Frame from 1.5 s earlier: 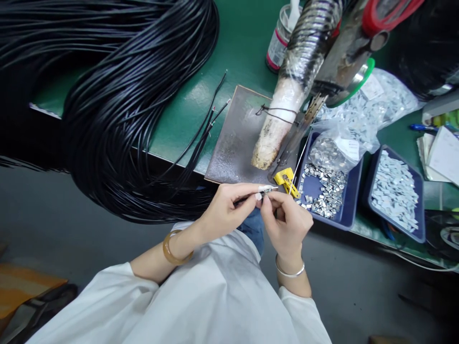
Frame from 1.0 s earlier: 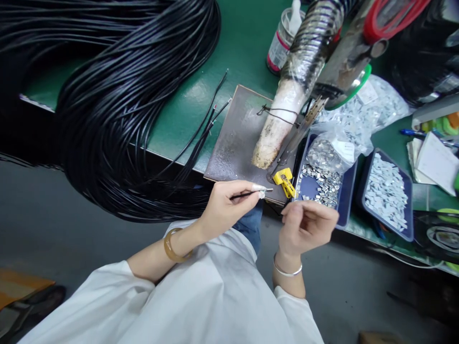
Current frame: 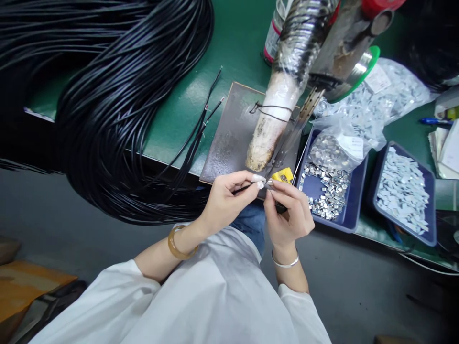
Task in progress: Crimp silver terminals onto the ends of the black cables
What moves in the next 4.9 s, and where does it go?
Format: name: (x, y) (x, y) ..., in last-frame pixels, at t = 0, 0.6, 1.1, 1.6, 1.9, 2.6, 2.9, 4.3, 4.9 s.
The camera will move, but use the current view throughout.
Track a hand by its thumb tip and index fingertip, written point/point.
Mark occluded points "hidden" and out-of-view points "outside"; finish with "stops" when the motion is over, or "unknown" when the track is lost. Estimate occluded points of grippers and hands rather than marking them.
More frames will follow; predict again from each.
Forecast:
black cable: (242, 186) (244, 196) hidden hidden hidden hidden hidden hidden hidden
black cable: (204, 111) (204, 111) (189, 139) (200, 174) (277, 244) (248, 201) (250, 205) (242, 188) (244, 183)
silver terminal: (268, 183) (268, 196) hidden hidden hidden hidden hidden hidden hidden
silver terminal: hidden hidden hidden hidden (333, 192) (269, 201) (270, 205) (264, 189) (266, 182)
left hand: (264, 185)/(266, 186) (264, 197)/(267, 200) (182, 158)/(182, 152) (198, 190)/(207, 177) (293, 260)/(294, 263) (272, 211)/(264, 207) (273, 213)/(258, 225) (261, 193)/(260, 198) (264, 186)/(265, 189)
right hand: (266, 193)/(269, 192) (275, 198)/(278, 200) (353, 227)/(380, 221) (326, 192)/(325, 196) (327, 186)/(326, 190) (270, 204)/(268, 204) (272, 208)/(271, 207) (267, 203)/(270, 204) (271, 196)/(273, 198)

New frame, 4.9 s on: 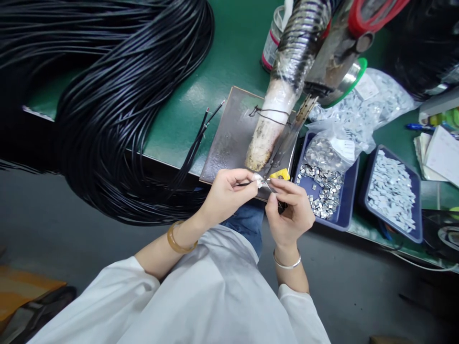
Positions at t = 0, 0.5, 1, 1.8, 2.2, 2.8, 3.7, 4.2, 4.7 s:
black cable: (243, 183) (243, 185) (243, 185) (244, 188) (243, 200) (242, 190) (243, 189) (218, 185) hidden
pair of black cables: (197, 141) (197, 141) (197, 141) (197, 141) (197, 141) (197, 141) (197, 141) (197, 141) (198, 183)
silver terminal: (265, 182) (264, 182) (264, 182) (265, 185) (264, 198) (264, 186) (265, 185) hidden hidden
left hand: (263, 185)/(263, 188) (261, 187)/(262, 189) (262, 187)/(260, 189) (263, 190)/(261, 192) (260, 204)/(257, 207) (260, 189)/(257, 196) (262, 187)/(257, 195) (233, 182)/(238, 175) (212, 183)/(219, 187)
right hand: (269, 195)/(271, 197) (269, 194)/(272, 197) (269, 195)/(271, 198) (266, 198)/(268, 201) (268, 205)/(267, 207) (267, 195)/(267, 195) (266, 197)/(269, 200) (301, 203)/(308, 207) (356, 235)/(353, 232)

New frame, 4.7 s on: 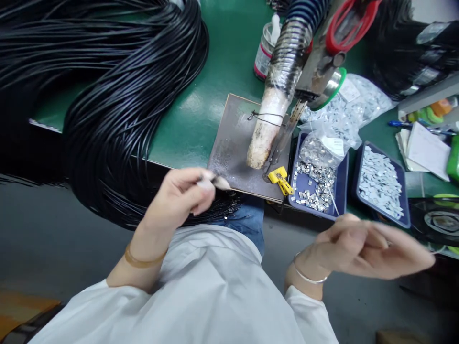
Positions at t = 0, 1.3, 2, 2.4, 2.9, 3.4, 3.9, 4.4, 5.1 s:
pair of black cables: (207, 182) (245, 198) (244, 196) (243, 194) (241, 187) (243, 183) stops
silver terminal: hidden (267, 190) (262, 195) (264, 194) (267, 190) (265, 184) (265, 178) stops
left hand: (220, 181)/(226, 184) (264, 197)/(266, 196) (266, 194)/(254, 202) (268, 195)/(263, 197) (262, 187)/(261, 193) (262, 184)/(258, 191) (262, 179)/(258, 189) stops
right hand: (348, 218)/(346, 216) (270, 194)/(269, 194) (263, 198)/(261, 196) (274, 199)/(277, 198) (274, 198)/(274, 196) (266, 193)/(268, 196) (268, 188)/(270, 188) stops

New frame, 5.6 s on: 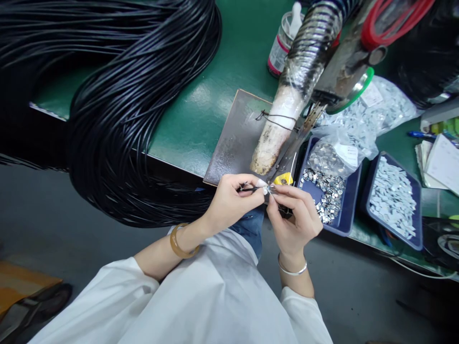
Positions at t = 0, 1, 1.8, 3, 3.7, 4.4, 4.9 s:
pair of black cables: (247, 189) (247, 187) (247, 186) (248, 199) (248, 190) (248, 198) (240, 203)
left hand: (267, 191)/(265, 196) (267, 187)/(263, 194) (268, 187)/(262, 195) (262, 200)/(263, 202) (265, 189)/(267, 195) (266, 197)/(271, 199) (262, 201)/(266, 209)

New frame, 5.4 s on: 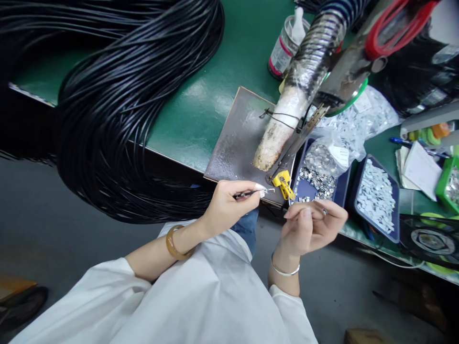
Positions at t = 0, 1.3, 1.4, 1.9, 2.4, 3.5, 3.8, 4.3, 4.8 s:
pair of black cables: (245, 194) (248, 186) (248, 187) (247, 203) (217, 214) hidden hidden hidden hidden
bunch of black cable ends: hidden hidden hidden hidden hidden (246, 183) (251, 190) (252, 189) (253, 197)
silver terminal: (271, 190) (271, 182) (271, 183) (267, 200) hidden hidden hidden hidden hidden
silver terminal: hidden hidden hidden hidden hidden hidden (321, 187) (271, 194) (269, 195)
left hand: (262, 193)/(266, 195) (269, 187)/(271, 188) (269, 187)/(271, 189) (251, 208)/(257, 200) (226, 217)/(220, 221) (262, 196)/(259, 194) (272, 200)/(268, 202) (275, 203)/(267, 204) (263, 200)/(265, 204)
right hand: (302, 207)/(311, 199) (274, 189)/(276, 191) (274, 189)/(276, 191) (272, 200)/(272, 203) (401, 270)/(438, 285) (312, 185)/(312, 188) (321, 190)/(323, 195) (272, 199)/(269, 197) (272, 204)/(267, 198)

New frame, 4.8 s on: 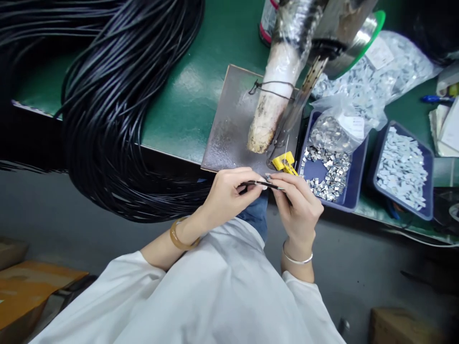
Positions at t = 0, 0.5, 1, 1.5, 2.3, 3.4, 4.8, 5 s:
bunch of black cable ends: (252, 183) (262, 202) (244, 186) (241, 176) (244, 172) (245, 163) (246, 178) (244, 182)
silver terminal: (269, 180) (268, 186) (264, 184) (272, 181) (267, 176) (268, 164) (270, 175) (267, 182)
left hand: (263, 186)/(265, 190) (260, 192)/(268, 191) (266, 186)/(260, 193) (267, 182)/(264, 186) (268, 180)/(262, 183) (266, 168)/(265, 176) (264, 182)/(263, 184) (263, 185)/(260, 196)
right hand: (274, 188)/(266, 182) (271, 187)/(269, 188) (288, 187)/(281, 185) (279, 190)/(282, 190) (270, 186)/(274, 190) (270, 176)/(274, 178) (275, 176)/(278, 177) (272, 179)/(276, 181)

